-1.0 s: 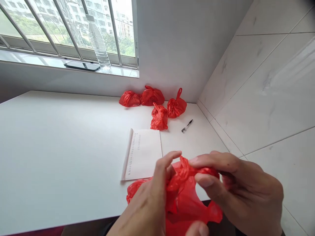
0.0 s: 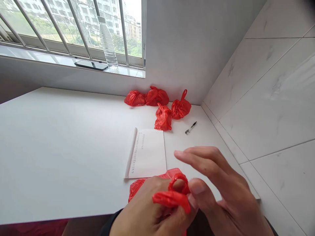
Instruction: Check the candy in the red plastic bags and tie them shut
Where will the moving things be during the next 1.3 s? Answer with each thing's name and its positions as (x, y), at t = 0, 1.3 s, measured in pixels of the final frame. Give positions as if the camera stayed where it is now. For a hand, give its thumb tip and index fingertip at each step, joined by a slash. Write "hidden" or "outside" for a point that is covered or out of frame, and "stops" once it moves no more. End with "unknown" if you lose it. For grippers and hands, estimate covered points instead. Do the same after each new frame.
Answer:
right hand: (188, 190)/(174, 169) (167, 180)/(155, 164)

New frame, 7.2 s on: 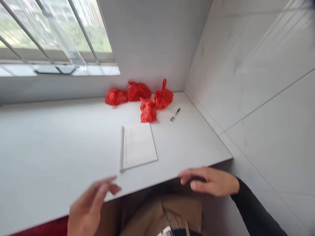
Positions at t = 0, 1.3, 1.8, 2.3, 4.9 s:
red plastic candy bag: (148, 111) (145, 111) (144, 113) (147, 120) (156, 132)
right hand: (193, 191)/(181, 180) (145, 121)/(147, 115) (152, 118)/(153, 118) (152, 123)/(155, 120) (160, 134)/(154, 132)

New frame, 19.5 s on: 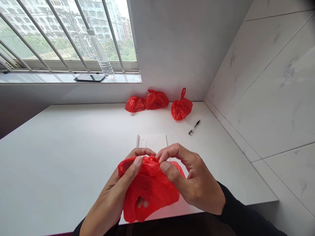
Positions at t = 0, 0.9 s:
left hand: (145, 157)/(147, 151) (151, 182)/(149, 187)
right hand: (163, 167)/(160, 166) (148, 198)/(144, 155)

